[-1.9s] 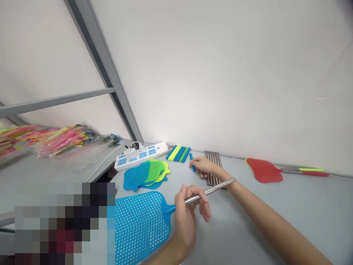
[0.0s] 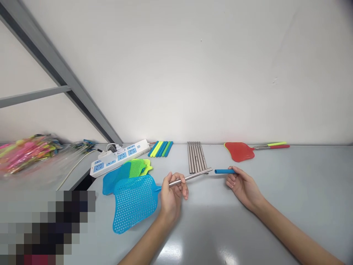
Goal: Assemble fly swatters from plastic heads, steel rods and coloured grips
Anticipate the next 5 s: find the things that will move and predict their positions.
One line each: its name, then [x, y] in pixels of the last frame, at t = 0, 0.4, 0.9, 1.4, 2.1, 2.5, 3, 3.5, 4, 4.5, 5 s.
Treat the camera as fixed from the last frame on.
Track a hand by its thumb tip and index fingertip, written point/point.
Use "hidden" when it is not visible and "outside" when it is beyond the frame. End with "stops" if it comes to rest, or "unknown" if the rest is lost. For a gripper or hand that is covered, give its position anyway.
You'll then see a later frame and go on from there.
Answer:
blue fly swatter head on telescopic steel rod: [158, 189] [161, 188] [166, 189] [172, 196] [178, 215] [179, 225] [177, 220] [181, 188] [173, 183] [175, 186] [172, 191]
blue handle grip: [225, 172] [226, 173] [221, 179] [225, 186] [233, 208] [231, 217] [227, 218] [225, 204] [213, 222] stops
left hand: [174, 173]/[184, 183] [178, 174]/[188, 185] [185, 176]/[200, 184] [196, 183]/[203, 203] [213, 203]/[214, 231] [218, 210]/[212, 239] [215, 210]/[204, 241] [194, 183]/[199, 197] [172, 176]/[182, 186] [173, 179]/[183, 192] [170, 183]/[181, 195]
right hand: [234, 167]/[232, 170] [235, 167]/[233, 171] [231, 171]/[230, 178] [227, 180]/[227, 188] [228, 206]/[228, 220] [223, 211]/[227, 230] [217, 211]/[223, 233] [219, 195]/[217, 212] [210, 209]/[205, 221] stops

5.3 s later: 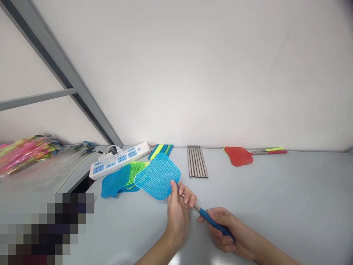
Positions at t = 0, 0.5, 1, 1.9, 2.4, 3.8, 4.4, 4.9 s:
blue fly swatter head on telescopic steel rod: [173, 188] [178, 186] [197, 196] [198, 197] [196, 195] [188, 186] [190, 189] [178, 197]
blue handle grip: [216, 225] [225, 195] [242, 200] [245, 203] [245, 199] [255, 193] [256, 193] [247, 205]
left hand: [174, 182]/[183, 196] [182, 179]/[187, 189] [202, 192]/[200, 204] [202, 192]/[202, 209] [200, 189]/[198, 209] [189, 180]/[184, 197] [190, 182]/[193, 199] [206, 193]/[206, 209]
right hand: [210, 211]/[201, 221] [230, 186]/[215, 189] [221, 191]/[213, 191] [204, 193]/[210, 205] [206, 191]/[211, 202] [217, 186]/[225, 199] [218, 187]/[223, 202] [210, 195]/[211, 213]

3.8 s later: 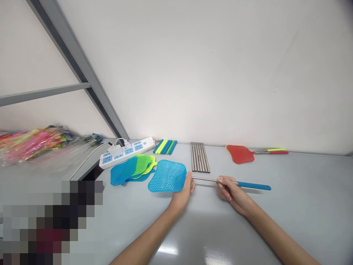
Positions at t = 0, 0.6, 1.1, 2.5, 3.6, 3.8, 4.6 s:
blue fly swatter head on telescopic steel rod: [191, 177] [193, 180] [182, 186] [183, 178] [170, 188] stops
blue handle grip: [254, 185] [255, 186] [246, 196] [259, 188] [242, 191] stops
left hand: [192, 172]/[187, 187] [194, 173]/[196, 189] [208, 184]/[207, 199] [200, 176]/[194, 187] [209, 185]/[210, 200] [208, 184]/[206, 201] [209, 184]/[205, 201]
right hand: [219, 178]/[226, 190] [220, 180]/[223, 193] [212, 186]/[212, 202] [221, 180]/[229, 193] [214, 183]/[214, 200] [215, 181]/[216, 201] [215, 182]/[218, 201]

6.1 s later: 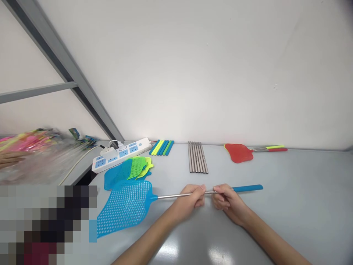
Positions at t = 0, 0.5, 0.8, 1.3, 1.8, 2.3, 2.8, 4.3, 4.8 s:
blue fly swatter head on telescopic steel rod: [165, 197] [166, 194] [167, 195] [163, 200] [162, 198] [161, 189] [159, 179] stops
blue handle grip: [247, 188] [250, 186] [251, 187] [250, 191] [249, 192] [254, 190] [259, 184] [263, 181] [262, 183]
left hand: [204, 185]/[198, 204] [202, 183]/[196, 202] [203, 183]/[197, 201] [210, 189]/[206, 205] [209, 188]/[204, 204] [204, 185]/[195, 196] [193, 176]/[183, 184] [193, 173]/[187, 187] [195, 174]/[188, 188]
right hand: [214, 187]/[225, 201] [216, 185]/[227, 198] [215, 184]/[226, 199] [214, 187]/[220, 205] [213, 189]/[222, 205] [216, 185]/[226, 201] [222, 179]/[231, 192] [228, 177]/[232, 191] [226, 178]/[229, 192]

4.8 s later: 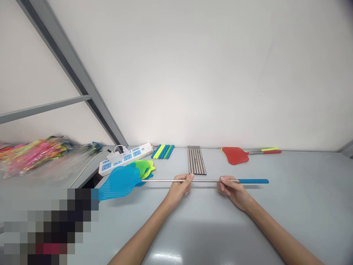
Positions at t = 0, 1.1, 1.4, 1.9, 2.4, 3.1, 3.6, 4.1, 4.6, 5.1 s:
blue fly swatter head on telescopic steel rod: [162, 180] [145, 189] [145, 186] [147, 183] [150, 181] [150, 181] [149, 179] [149, 178] [145, 194] [151, 190]
blue handle grip: [254, 181] [242, 191] [245, 192] [253, 183] [254, 183] [256, 183] [256, 182] [254, 185] [258, 186] [268, 193]
left hand: [193, 175]/[187, 187] [206, 186]/[194, 197] [205, 185]/[192, 194] [194, 179]/[184, 188] [193, 179]/[182, 187] [190, 179]/[179, 185] [185, 177]/[175, 184] [184, 176]/[174, 185] [201, 184]/[194, 201] [206, 187]/[193, 198]
right hand: [222, 178]/[225, 191] [209, 186]/[219, 202] [209, 186]/[220, 201] [220, 180]/[230, 191] [221, 181]/[230, 192] [223, 180]/[232, 191] [225, 178]/[233, 191] [222, 178]/[228, 193] [215, 184]/[225, 200] [225, 190]/[239, 201]

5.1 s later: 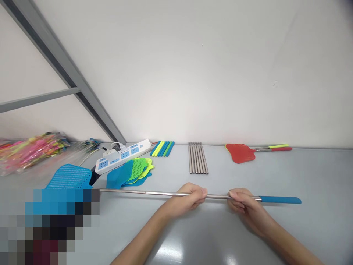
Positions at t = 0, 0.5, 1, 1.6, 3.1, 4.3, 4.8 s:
blue fly swatter head on telescopic steel rod: [146, 193] [144, 190] [140, 190] [133, 189] [144, 192] [142, 189] [135, 190]
blue handle grip: [280, 199] [277, 198] [275, 193] [270, 188] [276, 192] [280, 183] [278, 182]
left hand: [208, 191]/[193, 203] [202, 187]/[187, 199] [195, 186]/[180, 198] [192, 181]/[181, 199] [201, 187]/[185, 203] [190, 182]/[174, 199] [194, 182]/[178, 197]
right hand: [230, 193]/[245, 206] [230, 191]/[245, 205] [231, 190]/[245, 202] [230, 180]/[242, 198] [233, 187]/[250, 202] [243, 180]/[262, 194] [245, 179]/[262, 191]

